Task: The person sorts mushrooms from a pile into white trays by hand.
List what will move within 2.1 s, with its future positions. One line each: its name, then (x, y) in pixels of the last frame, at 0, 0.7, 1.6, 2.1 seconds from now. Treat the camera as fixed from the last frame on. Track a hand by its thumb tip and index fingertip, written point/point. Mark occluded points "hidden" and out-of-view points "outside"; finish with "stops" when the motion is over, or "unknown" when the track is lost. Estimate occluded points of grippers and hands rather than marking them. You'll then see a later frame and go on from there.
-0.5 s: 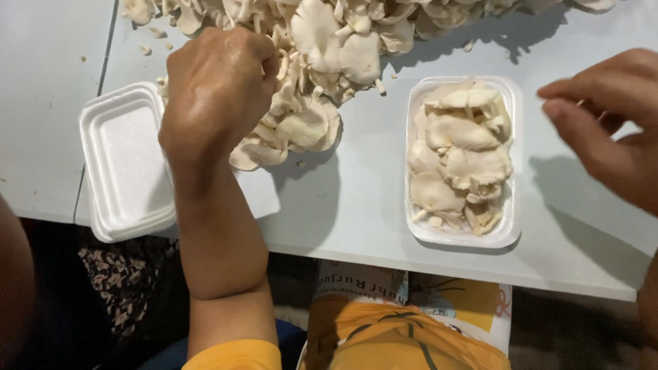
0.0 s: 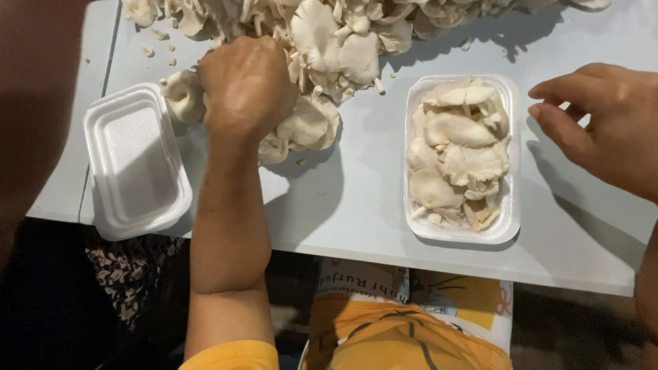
left hand: (264, 81)/(271, 88) (422, 216)/(412, 226) (439, 216)/(447, 218) (450, 221)/(446, 222)
right hand: (537, 104)/(536, 95) (550, 104)/(552, 89) (542, 110)/(543, 96) (536, 110)/(539, 98)

